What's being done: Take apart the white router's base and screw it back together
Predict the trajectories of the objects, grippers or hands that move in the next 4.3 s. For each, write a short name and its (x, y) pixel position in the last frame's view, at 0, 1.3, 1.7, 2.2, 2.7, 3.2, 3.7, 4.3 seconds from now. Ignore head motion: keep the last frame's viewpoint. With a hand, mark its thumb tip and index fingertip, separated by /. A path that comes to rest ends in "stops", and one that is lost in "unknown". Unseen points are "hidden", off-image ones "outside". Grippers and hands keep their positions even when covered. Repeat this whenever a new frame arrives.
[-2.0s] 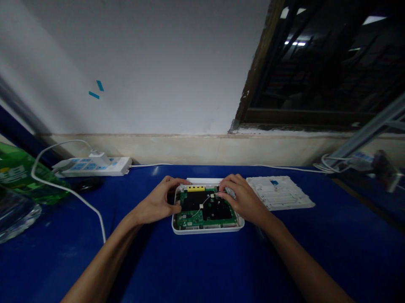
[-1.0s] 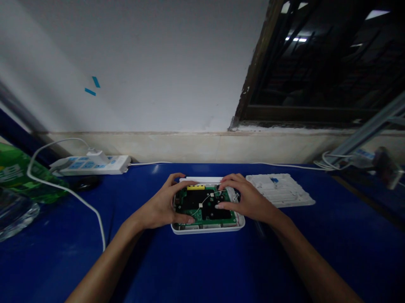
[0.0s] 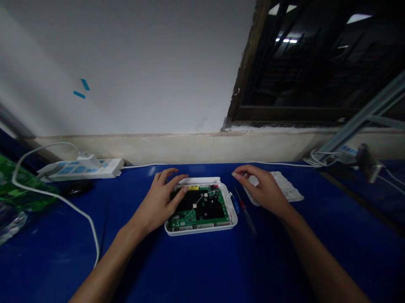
white router body with circuit board: (201, 208) (199, 224) stops
white perforated router base cover: (276, 187) (210, 188) (177, 185) (182, 191) (183, 191) (186, 193) (187, 193) (189, 193)
small blue tape piece: (235, 203) (235, 203) (235, 203) (237, 199) (219, 194) (212, 195) (210, 194) (208, 184)
left hand: (187, 188)/(191, 178) (192, 180)/(179, 161) (163, 175)/(154, 161) (168, 178)/(160, 164) (169, 178)/(161, 164) (173, 180)/(164, 166) (176, 181)/(166, 165) (177, 182)/(167, 165)
right hand: (236, 175)/(235, 175) (226, 185)/(223, 183) (233, 193)/(234, 191) (232, 187)/(226, 190) (224, 194)/(220, 190) (218, 196)/(216, 197) (216, 194)/(215, 195) (223, 189)/(216, 191)

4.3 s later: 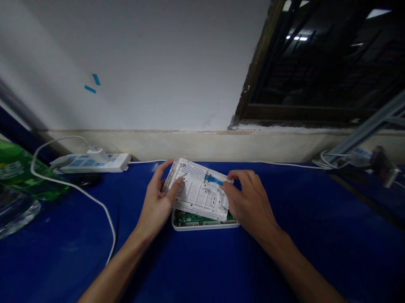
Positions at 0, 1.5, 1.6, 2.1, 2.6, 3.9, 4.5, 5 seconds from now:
white router body with circuit board: (206, 221) (206, 221) (206, 221) (206, 221) (206, 221) (208, 212) stops
white perforated router base cover: (197, 189) (196, 192) (196, 192) (195, 185) (214, 159) (208, 203) stops
left hand: (185, 177)/(175, 161) (181, 177)/(175, 163) (181, 176)/(176, 163) (179, 177)/(172, 154) (163, 162)/(177, 160) (196, 205)/(199, 181) (197, 222)/(201, 181) (196, 221)/(201, 179)
right hand: (230, 187)/(224, 189) (218, 186)/(212, 183) (218, 186)/(212, 183) (217, 183)/(214, 170) (229, 181)/(234, 177) (226, 236)/(213, 190) (222, 221)/(215, 187) (222, 221)/(215, 187)

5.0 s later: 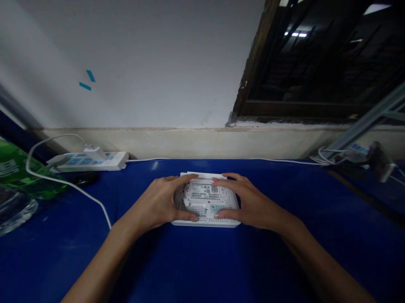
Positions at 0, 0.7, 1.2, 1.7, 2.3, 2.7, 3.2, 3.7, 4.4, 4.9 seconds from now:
red and clear screwdriver: hidden (252, 209) (250, 205) (258, 186) (220, 202) (230, 189) (222, 194) (217, 203) (216, 201) (232, 193)
left hand: (194, 217)/(198, 176) (214, 226)/(216, 187) (214, 221)/(214, 186) (215, 219)/(214, 185) (215, 198)/(216, 200) (193, 185)/(200, 179) (205, 202)/(216, 191) (213, 207)/(207, 198) (210, 204)/(204, 183) (203, 194)/(197, 173)
right hand: (220, 217)/(213, 184) (246, 201)/(252, 197) (248, 209)/(252, 203) (254, 189)/(263, 184) (226, 213)/(229, 206) (236, 190)/(235, 187) (233, 197)/(228, 192) (222, 207)/(217, 199) (223, 207)/(219, 199) (232, 199)/(225, 192)

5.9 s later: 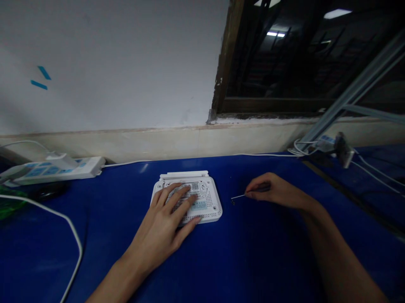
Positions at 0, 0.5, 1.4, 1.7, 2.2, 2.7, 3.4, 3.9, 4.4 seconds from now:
red and clear screwdriver: (251, 192) (249, 190) (241, 183) (231, 182) (233, 183) (247, 195) (253, 189) (236, 199) (236, 199)
tiny dark screw: (233, 202) (228, 196) (219, 185) (208, 183) stops
tiny dark screw: hidden hidden hidden hidden hidden hidden (233, 194) (215, 207) (215, 207)
right hand: (246, 195)/(245, 197) (244, 192)/(244, 193) (236, 185)/(235, 184) (226, 183)/(224, 183) (226, 184)/(225, 184) (241, 197)/(242, 198) (248, 192)/(248, 193) (233, 202)/(232, 202) (230, 202)/(231, 203)

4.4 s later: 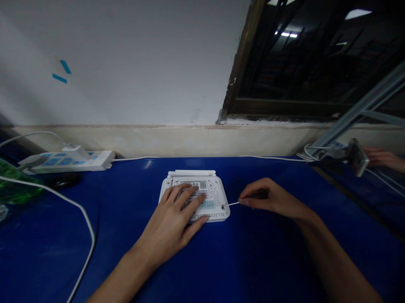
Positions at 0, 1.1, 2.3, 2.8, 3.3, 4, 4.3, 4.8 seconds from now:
white router body with circuit board: (194, 205) (194, 205) (194, 205) (194, 205) (194, 205) (198, 203) (206, 207) (208, 200)
white perforated router base cover: (194, 197) (194, 197) (194, 197) (194, 197) (194, 197) (200, 198) (209, 202) (210, 196)
red and clear screwdriver: (245, 200) (244, 201) (246, 201) (244, 200) (262, 200) (259, 196) (252, 200) (248, 205)
tiny dark screw: hidden hidden hidden hidden hidden (239, 201) (235, 206) (227, 215)
left hand: (205, 216)/(207, 196) (212, 232)/(223, 206) (216, 234)/(220, 203) (217, 236)/(224, 208) (214, 232)/(223, 206) (196, 203)/(198, 183) (209, 238)/(209, 197) (213, 227)/(210, 192)
right hand: (240, 203)/(240, 204) (238, 204)/(239, 206) (240, 204)/(241, 207) (238, 202)/(240, 206) (256, 200)/(257, 204) (254, 198)/(255, 201) (249, 202)/(248, 203) (245, 209)/(243, 209)

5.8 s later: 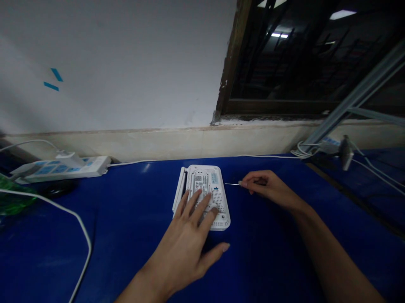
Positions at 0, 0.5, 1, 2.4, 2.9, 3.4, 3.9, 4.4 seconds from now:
red and clear screwdriver: (246, 183) (241, 202) (213, 205) (210, 199) (211, 199) (211, 201) (215, 196) (215, 193)
tiny dark screw: (223, 217) (216, 212) hidden hidden hidden hidden hidden hidden
left hand: (225, 247)/(222, 211) (210, 222)/(212, 207) (203, 224)/(202, 189) (199, 220)/(199, 187) (199, 221)/(200, 188) (201, 223)/(199, 188) (200, 220)/(200, 187) (200, 219)/(200, 187)
right hand: (240, 185)/(242, 188) (236, 207)/(235, 205) (224, 203)/(216, 210) (213, 196)/(200, 185) (213, 196)/(202, 188) (215, 194)/(205, 189) (216, 191)/(208, 181) (216, 190)/(203, 177)

